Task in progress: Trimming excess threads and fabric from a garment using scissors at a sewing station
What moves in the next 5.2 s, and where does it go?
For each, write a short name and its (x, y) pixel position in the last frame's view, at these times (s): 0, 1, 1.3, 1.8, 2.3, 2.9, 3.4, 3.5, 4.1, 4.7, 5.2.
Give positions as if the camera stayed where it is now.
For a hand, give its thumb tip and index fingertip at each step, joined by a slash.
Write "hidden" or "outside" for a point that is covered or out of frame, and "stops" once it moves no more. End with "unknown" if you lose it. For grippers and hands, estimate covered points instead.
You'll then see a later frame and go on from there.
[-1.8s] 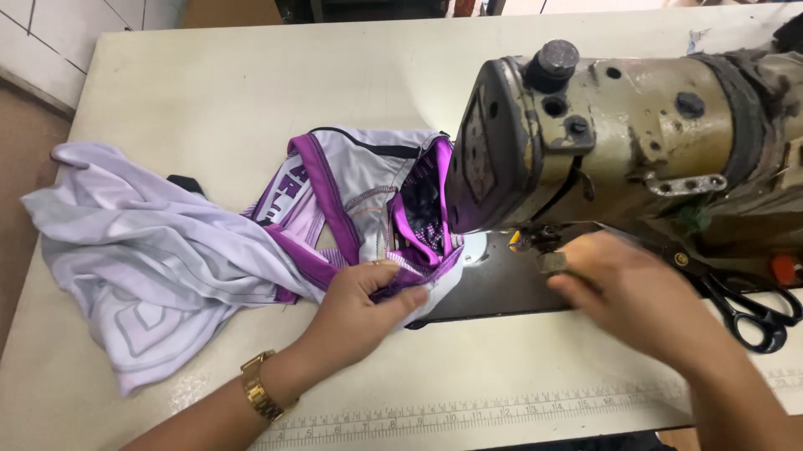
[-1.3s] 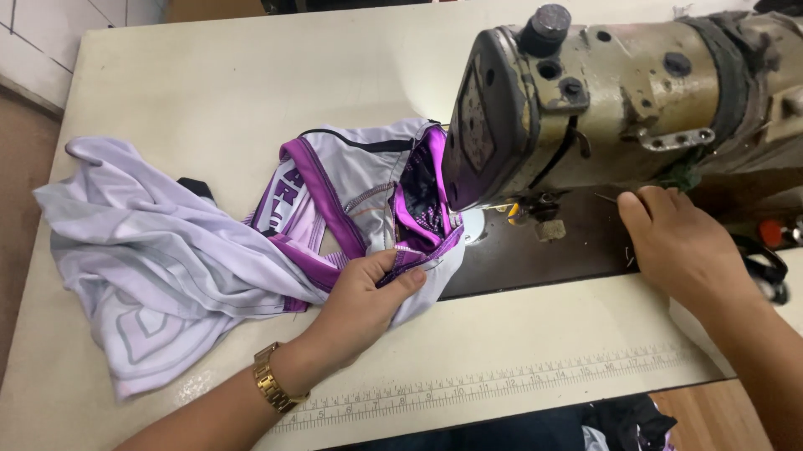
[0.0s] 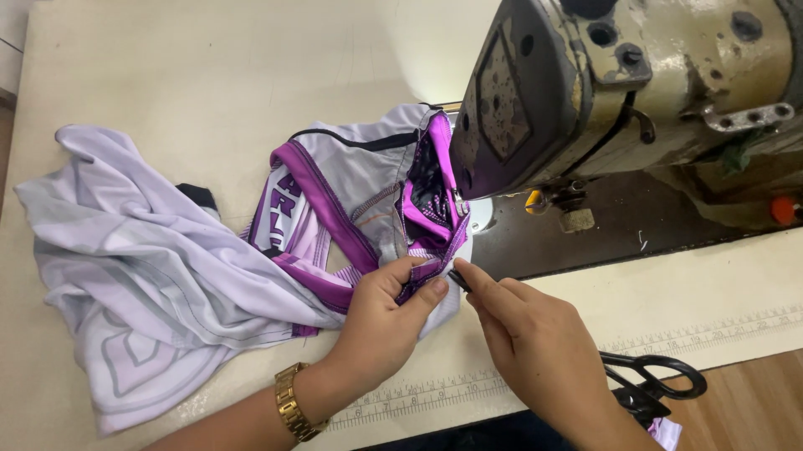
black-handled tailor's scissors: (609, 370) (603, 367) (599, 367) (607, 363) (606, 355) (602, 348) stops
left hand: (444, 280)/(450, 282) (440, 274)/(449, 272) (440, 272)/(453, 264) (448, 275)/(449, 257) (443, 273)/(447, 266) (434, 268)/(443, 256) (436, 268)/(448, 260) (435, 266)/(449, 258) (435, 270)/(447, 258) (436, 269)/(444, 265) (434, 265)/(443, 265)
right hand: (477, 305)/(457, 260) (476, 297)/(455, 257) (475, 296)/(457, 255) (495, 296)/(464, 239) (480, 297)/(454, 251) (476, 290)/(450, 245) (472, 283)/(453, 245) (475, 284)/(452, 248) (482, 289)/(454, 249) stops

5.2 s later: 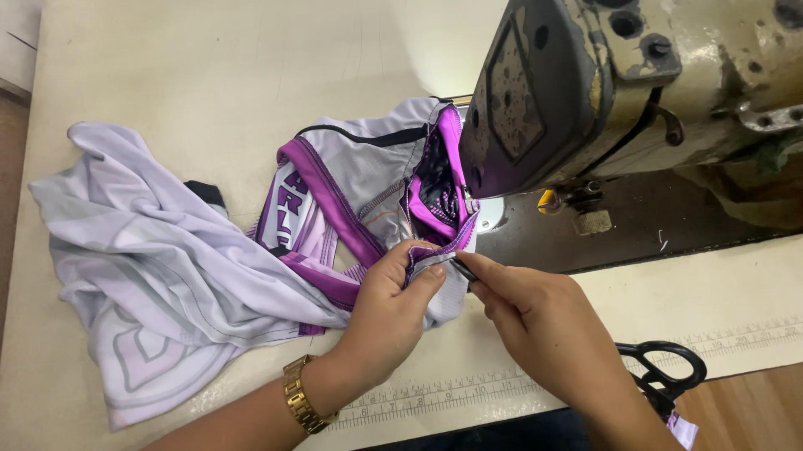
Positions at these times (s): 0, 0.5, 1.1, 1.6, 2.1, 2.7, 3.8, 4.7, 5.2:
lavender jersey with purple trim: (281, 251) (280, 245) (293, 238) (292, 238) (292, 237) (289, 238) (295, 235) (288, 237) (284, 245)
black-handled tailor's scissors: (620, 355) (654, 342) (635, 340) (629, 339) (635, 341) (632, 337) (642, 326) (676, 295) (680, 238)
left hand: (442, 265)/(451, 265) (428, 249)/(429, 263) (451, 266)/(425, 289) (445, 269)/(427, 297) (451, 274)/(428, 300) (462, 274)/(439, 293) (454, 262)/(444, 272) (446, 251)/(442, 249) (455, 281)/(439, 292)
right hand: (485, 292)/(459, 253) (528, 279)/(491, 235) (491, 297)/(455, 251) (487, 294)/(458, 256) (495, 300)/(457, 256) (486, 292)/(477, 268) (494, 286)/(462, 253) (535, 251)/(535, 232) (480, 270)/(473, 254)

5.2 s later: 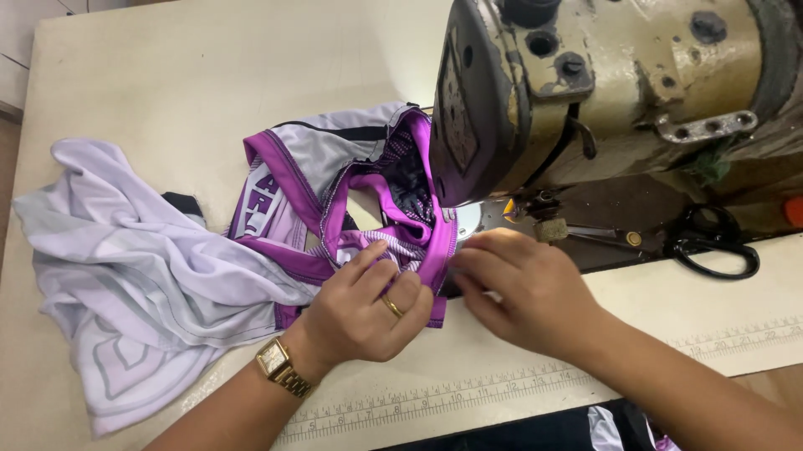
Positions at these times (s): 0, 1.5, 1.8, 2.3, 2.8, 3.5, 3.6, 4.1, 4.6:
left hand: (428, 285)/(415, 296) (437, 283)/(424, 297) (428, 268)/(427, 274) (424, 268)/(409, 270) (417, 273)/(407, 291) (421, 269)/(417, 274) (420, 268)/(412, 281) (436, 283)/(406, 296) (430, 271)/(412, 286)
right hand: (458, 274)/(451, 259) (467, 282)/(475, 287) (467, 284)/(460, 286) (467, 265)/(459, 256) (442, 265)/(443, 260) (450, 258)/(445, 251) (445, 256)/(442, 251) (459, 268)/(460, 276) (451, 261)/(446, 259)

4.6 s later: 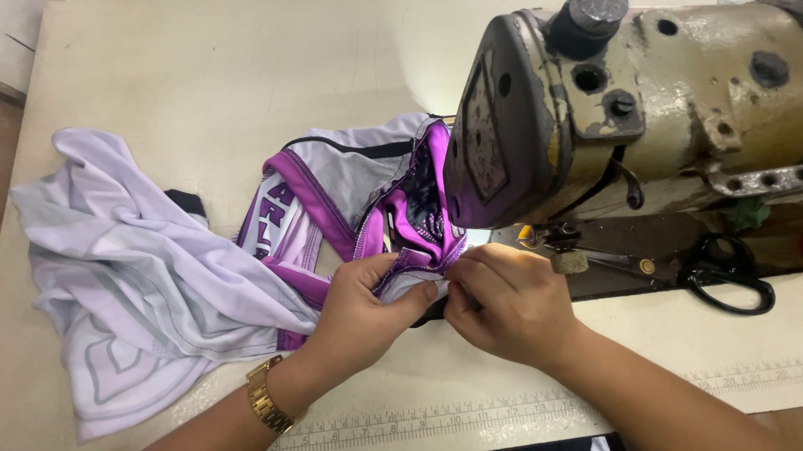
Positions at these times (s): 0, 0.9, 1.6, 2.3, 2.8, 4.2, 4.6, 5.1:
left hand: (435, 284)/(416, 300) (443, 288)/(414, 300) (425, 284)/(434, 285) (381, 230)/(382, 223) (414, 272)/(412, 272) (422, 290)/(420, 301) (432, 301)/(432, 305) (433, 304)/(429, 305)
right hand: (459, 278)/(453, 275) (464, 294)/(463, 298) (447, 304)/(448, 316) (473, 318)/(477, 320) (468, 276)/(474, 284) (471, 283)/(448, 282) (445, 295)/(463, 292) (441, 305)/(451, 283)

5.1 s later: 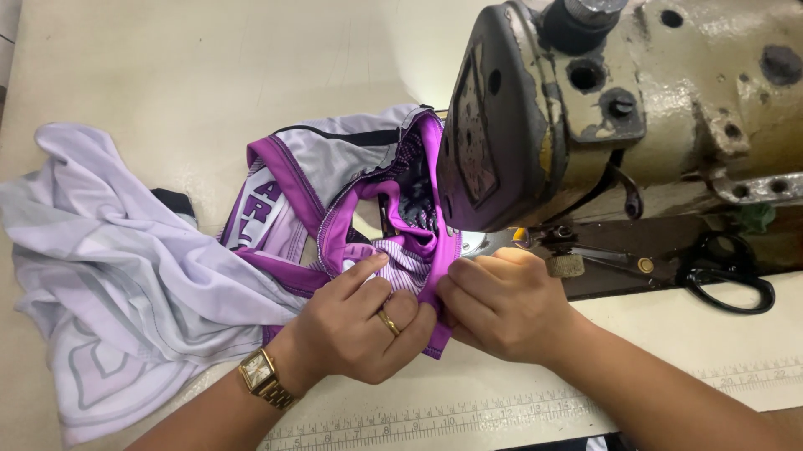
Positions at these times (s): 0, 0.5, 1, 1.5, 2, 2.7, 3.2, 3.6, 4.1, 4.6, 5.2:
left hand: (423, 310)/(421, 309) (422, 310)/(423, 306) (424, 311)/(422, 311) (419, 311)/(435, 300) (437, 330)/(447, 321) (436, 318)/(435, 314) (436, 310)/(425, 324) (424, 291)/(415, 302) (428, 323)/(426, 325) (397, 268)/(397, 277) (408, 299)/(378, 319)
right hand: (432, 310)/(444, 286) (457, 311)/(444, 288) (479, 315)/(471, 321) (465, 302)/(477, 298) (468, 327)/(472, 330) (480, 287)/(506, 295) (468, 297)/(465, 305) (462, 293)/(444, 283) (454, 293)/(446, 298) (456, 288)/(471, 301) (452, 290)/(444, 255)

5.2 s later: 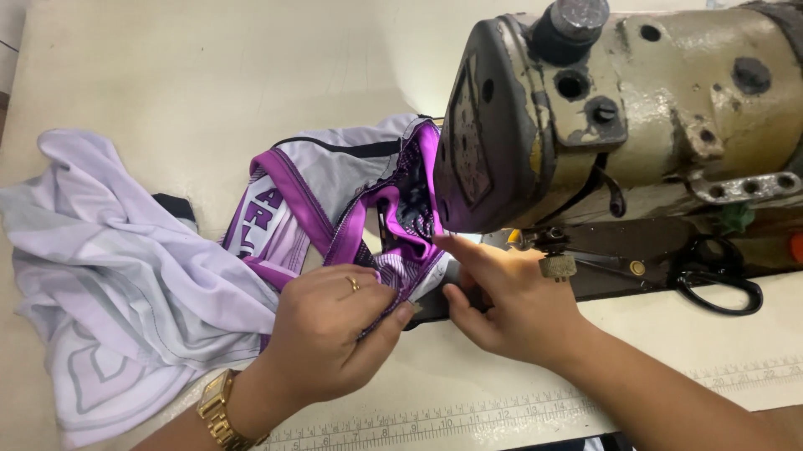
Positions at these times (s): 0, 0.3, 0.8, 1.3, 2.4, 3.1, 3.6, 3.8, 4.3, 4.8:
lavender jersey with purple trim: (251, 262) (252, 263) (250, 261) (250, 260) (250, 261) (250, 259) (246, 240) (242, 247) (250, 250) (252, 246)
left hand: (404, 300)/(375, 320) (393, 288)/(360, 315) (400, 293)/(375, 302) (414, 318)/(379, 326) (401, 273)/(407, 226) (445, 268)/(431, 196) (439, 225)/(431, 156) (434, 256)/(416, 227) (443, 292)/(431, 285) (449, 293)/(443, 286)
right hand: (447, 293)/(439, 258) (451, 347)/(470, 326) (424, 377)/(411, 328) (441, 281)/(428, 276) (468, 315)/(455, 307) (462, 309)/(452, 302) (455, 263)/(453, 264) (450, 260)/(446, 264) (449, 274)/(445, 271) (457, 280)/(446, 278)

